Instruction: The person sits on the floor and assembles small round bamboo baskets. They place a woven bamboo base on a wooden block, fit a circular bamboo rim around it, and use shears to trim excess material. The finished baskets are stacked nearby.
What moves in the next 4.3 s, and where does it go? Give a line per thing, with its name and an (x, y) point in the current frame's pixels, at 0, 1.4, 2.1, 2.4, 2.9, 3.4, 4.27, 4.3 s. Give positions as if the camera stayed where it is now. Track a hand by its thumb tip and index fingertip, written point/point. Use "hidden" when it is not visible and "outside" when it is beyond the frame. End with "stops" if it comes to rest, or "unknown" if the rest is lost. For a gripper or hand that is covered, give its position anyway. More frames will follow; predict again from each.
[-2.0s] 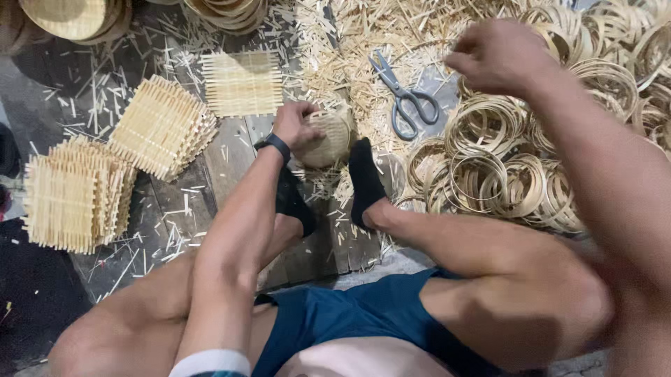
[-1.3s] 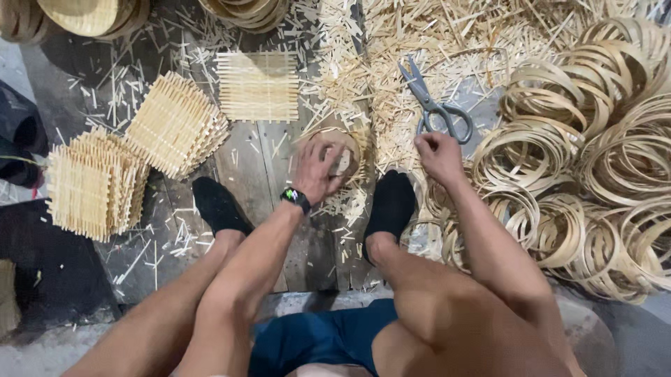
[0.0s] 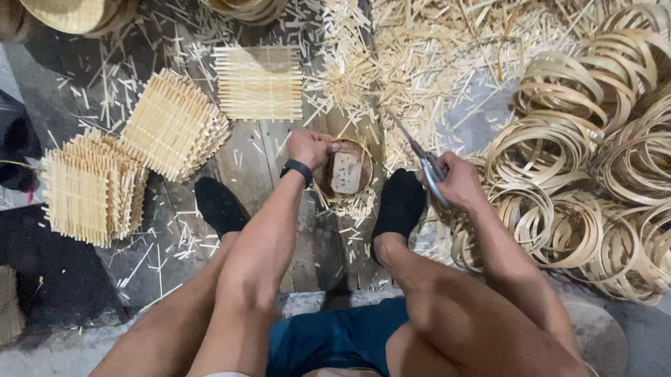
grey metal shears: (424, 159) (383, 130) (394, 130) (391, 132) stops
small round bamboo basket: (344, 168) (341, 147) (339, 149) (333, 148) (331, 147) (323, 150) stops
small grey speckled block: (346, 172) (345, 150) (344, 154) (335, 153) (334, 152) (326, 150) stops
left hand: (336, 144)/(328, 141) (353, 170)/(333, 126) (337, 173)/(351, 137) (339, 176)/(338, 139) (348, 167)/(321, 132) (335, 163)/(313, 133) (345, 172)/(335, 139) (344, 169)/(335, 138)
right hand: (419, 179)/(439, 175) (404, 147)/(420, 131) (412, 141)/(428, 127) (414, 139)/(424, 129) (412, 141)/(421, 130) (408, 139)/(420, 128) (400, 143)/(416, 132) (398, 144)/(417, 129)

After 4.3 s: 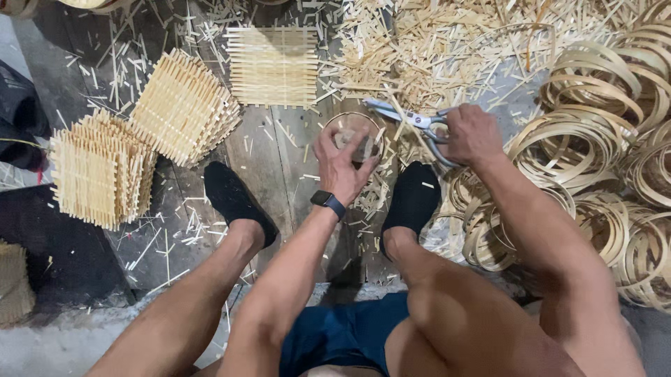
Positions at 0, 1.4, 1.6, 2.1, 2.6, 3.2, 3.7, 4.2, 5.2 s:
grey metal shears: (421, 123) (481, 94) stops
small round bamboo basket: (352, 141) (369, 158) (368, 160) (365, 156) (363, 149) (366, 160) (272, 109) hidden hidden
small grey speckled block: (354, 143) (372, 156) (370, 156) (366, 151) (370, 153) (383, 164) (403, 189) hidden hidden
round wooden block: hidden hidden hidden hidden hidden hidden (383, 162) (359, 160) (362, 154)
square woven bamboo mat: (273, 66) (273, 66) (273, 66) (273, 66) (273, 66) (273, 66) (273, 66) (273, 66) (286, 81)
left hand: (372, 162)/(366, 128) (355, 128)/(355, 125) (347, 167)/(351, 163) (350, 172)/(355, 168) (350, 171)/(350, 163) (358, 148)/(361, 139) (215, 87)/(243, 92) (334, 140)/(334, 139) (296, 121)/(293, 109)
right hand: (432, 136)/(454, 121) (395, 140)/(396, 140) (399, 153)/(399, 155) (392, 159)/(394, 163) (398, 157)/(397, 160) (371, 175)/(376, 175) (409, 179)/(403, 178) (394, 181)/(378, 174) (392, 164)/(389, 171)

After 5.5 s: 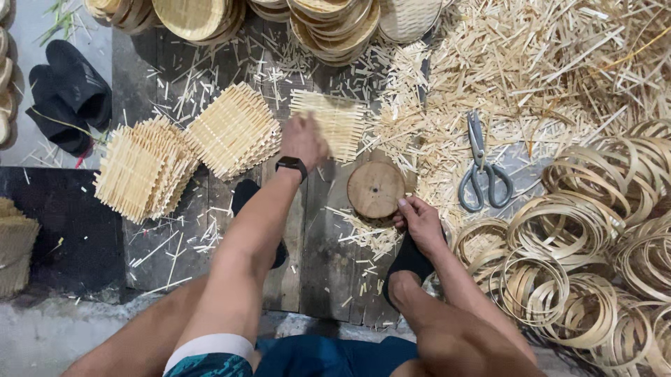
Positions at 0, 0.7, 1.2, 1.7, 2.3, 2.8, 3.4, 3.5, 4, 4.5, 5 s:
square woven bamboo mat: (328, 126) (330, 96) (379, 185) (380, 183) (377, 182) (378, 184) (384, 185) (386, 184) (385, 184) stops
left hand: (323, 144)/(311, 121) (315, 139)/(308, 137) (347, 189)/(341, 181) (361, 209)/(356, 202) (366, 213)/(364, 211) (353, 182)/(345, 174) (350, 187)/(345, 177) (351, 187)/(346, 178) (350, 187)/(344, 180) (349, 186)/(342, 180) (353, 198)/(337, 190)
right hand: (401, 201)/(396, 207) (413, 196)/(409, 195) (404, 192)/(409, 187) (404, 191)/(410, 187) (403, 192)/(411, 189) (402, 192)/(414, 190) (408, 193)/(415, 185) (408, 194)/(415, 185) (408, 193)/(415, 186) stops

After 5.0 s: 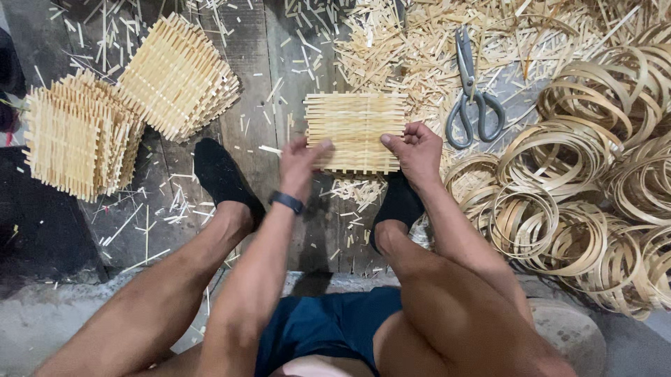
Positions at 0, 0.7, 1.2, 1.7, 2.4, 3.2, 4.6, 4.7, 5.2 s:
square woven bamboo mat: (354, 132) (357, 127) (368, 119) stops
circular bamboo rim: hidden hidden hidden hidden hidden (607, 202) (379, 295) (380, 286) (374, 192)
left hand: (328, 150)/(310, 141) (346, 168)/(344, 165) (348, 171)/(348, 170) (382, 198)/(382, 196) (447, 197)/(446, 186) (514, 165)/(531, 161) (331, 150)/(349, 217) (330, 142)/(348, 208) (316, 126)/(327, 141)
right hand: (385, 137)/(396, 134) (391, 135)/(407, 126) (638, 196)/(651, 197) outside outside outside (359, 249)/(361, 252) (358, 240)/(358, 240) (439, 149)/(398, 164)

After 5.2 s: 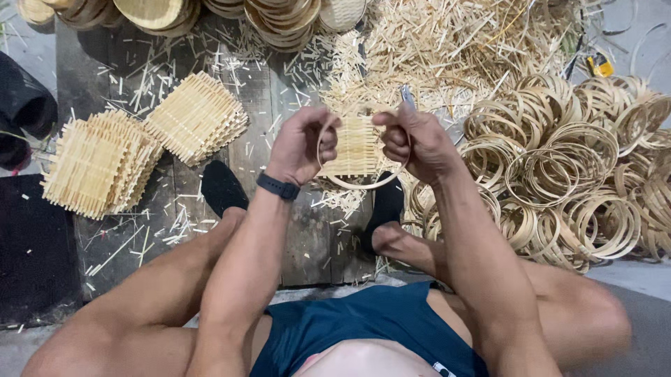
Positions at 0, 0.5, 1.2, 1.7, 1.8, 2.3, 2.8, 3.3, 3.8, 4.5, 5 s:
circular bamboo rim: (363, 150) (348, 151) (333, 144) (334, 145) (334, 144) (334, 149) (337, 151) (337, 151) (333, 147) (331, 149) (336, 151)
left hand: (321, 106)/(327, 119) (320, 110)/(317, 124) (308, 144)/(304, 138) (309, 144)/(303, 138) (309, 145)/(304, 138) (310, 141)/(304, 139) (337, 122)/(336, 119) (333, 118)/(333, 117) (330, 121)/(327, 122) (302, 124)/(298, 128) (324, 131)/(311, 116)
right hand: (402, 105)/(376, 127) (380, 112)/(376, 134) (360, 142)/(363, 137) (360, 139)/(364, 135) (361, 139)/(364, 135) (358, 144)/(363, 141) (334, 171)/(334, 183) (331, 175)/(328, 186) (354, 144)/(355, 150) (329, 115)/(331, 121) (375, 95)/(375, 94)

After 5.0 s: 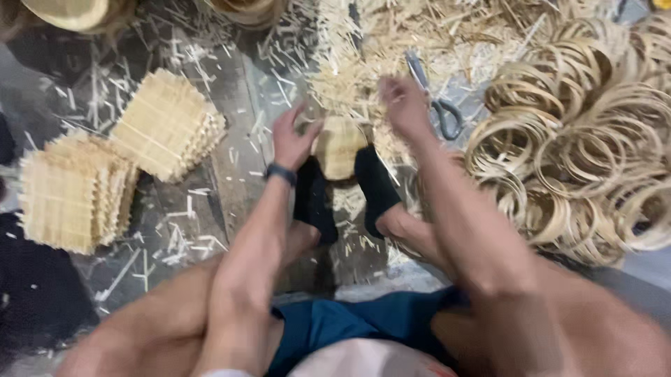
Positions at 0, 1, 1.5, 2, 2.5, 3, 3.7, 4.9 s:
grey metal shears: (430, 96) (425, 104) (385, 123) (387, 122) (382, 123) (382, 122) (395, 118) (382, 124)
small grey speckled block: hidden (327, 134) (335, 135) (338, 135) (343, 134) (342, 133) (334, 138) (342, 139)
square woven bamboo mat: (340, 148) (325, 128) (335, 127) (337, 126) (342, 130) (340, 130) stops
circular bamboo rim: (340, 149) (323, 133) (334, 132) stops
left hand: (323, 127)/(307, 109) (344, 146)/(325, 115) (350, 149)/(322, 116) (351, 148)/(333, 111) (343, 152)/(328, 118) (342, 154)/(338, 115) (350, 151)/(322, 120) (347, 151)/(330, 120)
right hand: (380, 81)/(381, 77) (423, 136)/(432, 125) (392, 140)/(410, 120) (402, 135)/(415, 122) (403, 134)/(413, 119) (405, 131)/(412, 119) (410, 132)/(422, 119) (396, 137)/(412, 120)

